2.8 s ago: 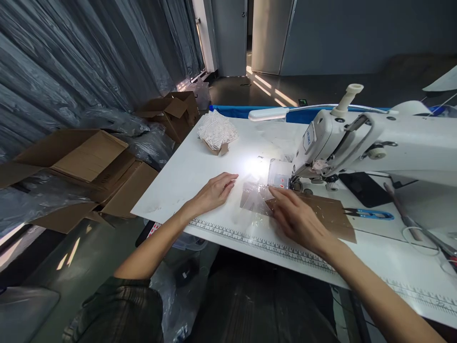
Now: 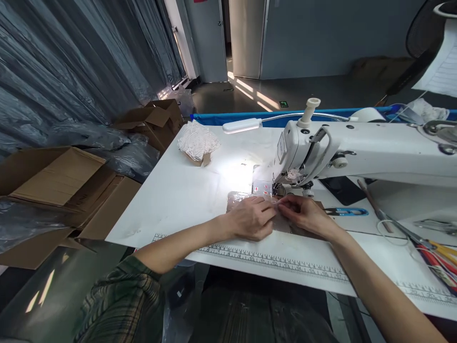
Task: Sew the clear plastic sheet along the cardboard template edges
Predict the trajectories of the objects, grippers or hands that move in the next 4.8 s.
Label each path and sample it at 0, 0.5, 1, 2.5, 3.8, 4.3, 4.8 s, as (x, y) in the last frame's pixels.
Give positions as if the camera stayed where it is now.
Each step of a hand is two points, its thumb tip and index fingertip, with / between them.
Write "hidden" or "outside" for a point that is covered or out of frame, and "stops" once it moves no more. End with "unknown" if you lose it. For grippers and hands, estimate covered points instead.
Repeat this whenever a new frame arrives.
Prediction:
left hand: (269, 219)/(271, 215) (262, 196)/(270, 191) (271, 219)/(276, 208) (268, 211)/(266, 214) stops
right hand: (279, 208)/(277, 209) (278, 217)/(279, 208) (282, 217)/(275, 214) (283, 212)/(270, 205) (290, 212)/(275, 202) (285, 219)/(271, 214) (285, 215)/(271, 204)

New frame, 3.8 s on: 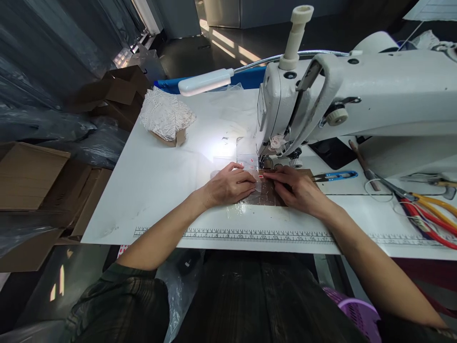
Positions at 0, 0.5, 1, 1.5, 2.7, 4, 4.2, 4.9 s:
left hand: (252, 189)/(254, 191) (254, 189)/(254, 190) (255, 192)/(254, 191) (255, 191)/(254, 191) (255, 191)/(255, 190) (256, 185)/(258, 177) (256, 183)/(257, 175) (254, 177)/(258, 169)
right hand: (276, 185)/(261, 177) (272, 193)/(257, 191) (271, 189)/(256, 179) (271, 187)/(258, 177) (276, 188)/(261, 179) (273, 194)/(258, 190) (272, 192)/(258, 188) (272, 188)/(259, 181)

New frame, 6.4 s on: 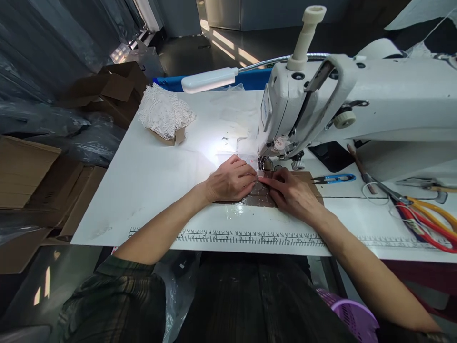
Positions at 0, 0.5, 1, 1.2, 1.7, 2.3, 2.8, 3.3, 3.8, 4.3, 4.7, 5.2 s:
clear plastic sheet: (257, 181) (258, 180) (258, 177) (258, 176) (258, 173) (251, 163) (249, 160) (249, 154) (244, 134) (209, 151) (234, 194) (249, 184)
left hand: (255, 183)/(255, 182) (254, 191)/(256, 190) (253, 190)/(256, 188) (253, 189)/(257, 186) (255, 187)/(258, 177) (257, 187)/(259, 168) (257, 186)/(258, 165) (254, 182)/(260, 161) (246, 127)/(251, 123) (187, 168)/(184, 166) (236, 189)/(228, 177) (236, 179)/(238, 158)
right hand: (271, 189)/(260, 181) (272, 189)/(260, 181) (270, 187)/(260, 179) (271, 186)/(261, 176) (271, 185)/(261, 176) (279, 175)/(273, 175) (279, 175)/(283, 177) (287, 177)/(283, 172) (284, 181)/(280, 179) (278, 186)/(272, 179) (251, 217)/(244, 179) (264, 182)/(263, 181)

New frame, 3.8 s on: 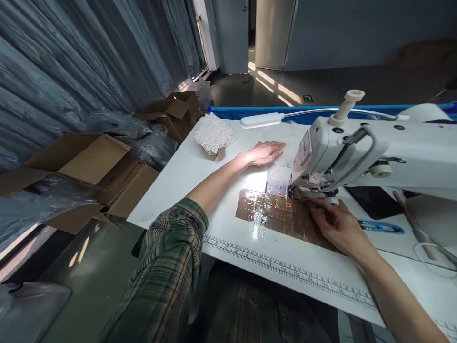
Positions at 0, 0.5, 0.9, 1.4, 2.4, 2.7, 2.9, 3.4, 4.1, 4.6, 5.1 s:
clear plastic sheet: (277, 160) (244, 169) (262, 209) (275, 206) (277, 205) (279, 203) (278, 204) (274, 201) (263, 186) (257, 178) (257, 171)
left hand: (280, 155)/(285, 151) (222, 180)/(221, 178) (267, 207)/(260, 195) (264, 199)/(269, 180) (263, 193)/(265, 186) (261, 186)/(262, 182) (261, 185)/(260, 179) (262, 182)/(259, 180) (245, 166)/(242, 169) (238, 160)/(236, 169) (232, 166)/(228, 167)
right hand: (313, 212)/(309, 209) (306, 216)/(300, 208) (277, 238)/(273, 201) (292, 209)/(290, 207) (294, 208)/(296, 200) (300, 204)/(298, 206) (299, 202)/(297, 206) (297, 203)/(294, 206) (296, 208)/(290, 205) (297, 209)/(291, 205) (315, 215)/(307, 208)

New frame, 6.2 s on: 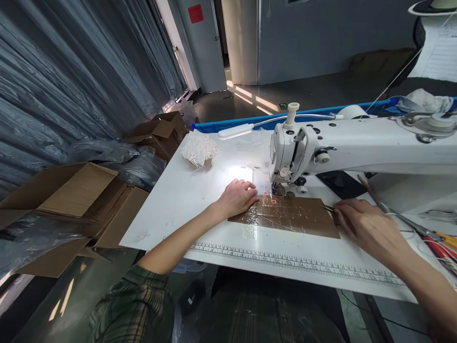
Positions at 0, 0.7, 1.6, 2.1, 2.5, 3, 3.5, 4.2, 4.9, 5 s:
clear plastic sheet: (256, 189) (261, 187) (260, 193) (265, 205) (254, 209) (270, 219) (276, 209) (262, 210) (275, 204) (276, 203)
blue thread snips: (338, 211) (307, 219) (274, 199) (302, 219) (279, 242) (303, 245) (378, 216) (343, 218) (360, 212) (365, 203)
left hand: (260, 199)/(254, 197) (261, 191)/(259, 195) (256, 195)/(255, 197) (276, 265)/(274, 249) (207, 195)/(206, 193) (272, 252)/(277, 252) (252, 243)/(255, 235) (256, 257)/(255, 229) (246, 189)/(243, 187) (238, 184)/(239, 180)
right hand: (338, 213)/(334, 215) (301, 221)/(295, 221) (273, 204)/(270, 194) (293, 219)/(296, 218) (275, 242)/(272, 237) (274, 236)/(272, 219) (356, 203)/(357, 193) (329, 215)/(323, 205) (347, 206)/(356, 195) (351, 208)/(375, 193)

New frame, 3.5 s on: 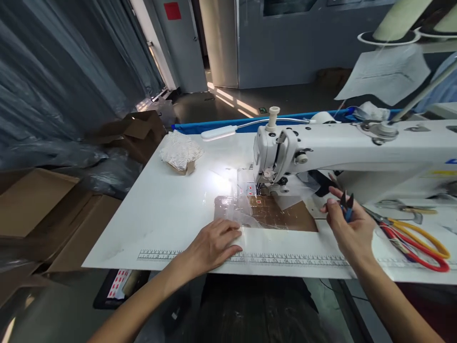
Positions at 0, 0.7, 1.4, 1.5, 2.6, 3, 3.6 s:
clear plastic sheet: (261, 209) (248, 211) (260, 204) (261, 203) (257, 201) (269, 205) (264, 216)
blue thread snips: (347, 208) (320, 212) (333, 206) (337, 197) (349, 216) stops
left hand: (240, 245)/(242, 237) (245, 260)/(242, 231) (231, 191)/(229, 189) (224, 186)/(224, 182) (255, 224)/(251, 210) (246, 212)/(247, 199) (263, 234)/(258, 225)
right hand: (330, 198)/(329, 188) (308, 210)/(302, 201) (322, 201)/(328, 190) (326, 203)/(343, 188) (298, 209)/(295, 197) (282, 222)/(279, 223) (285, 249)/(276, 240)

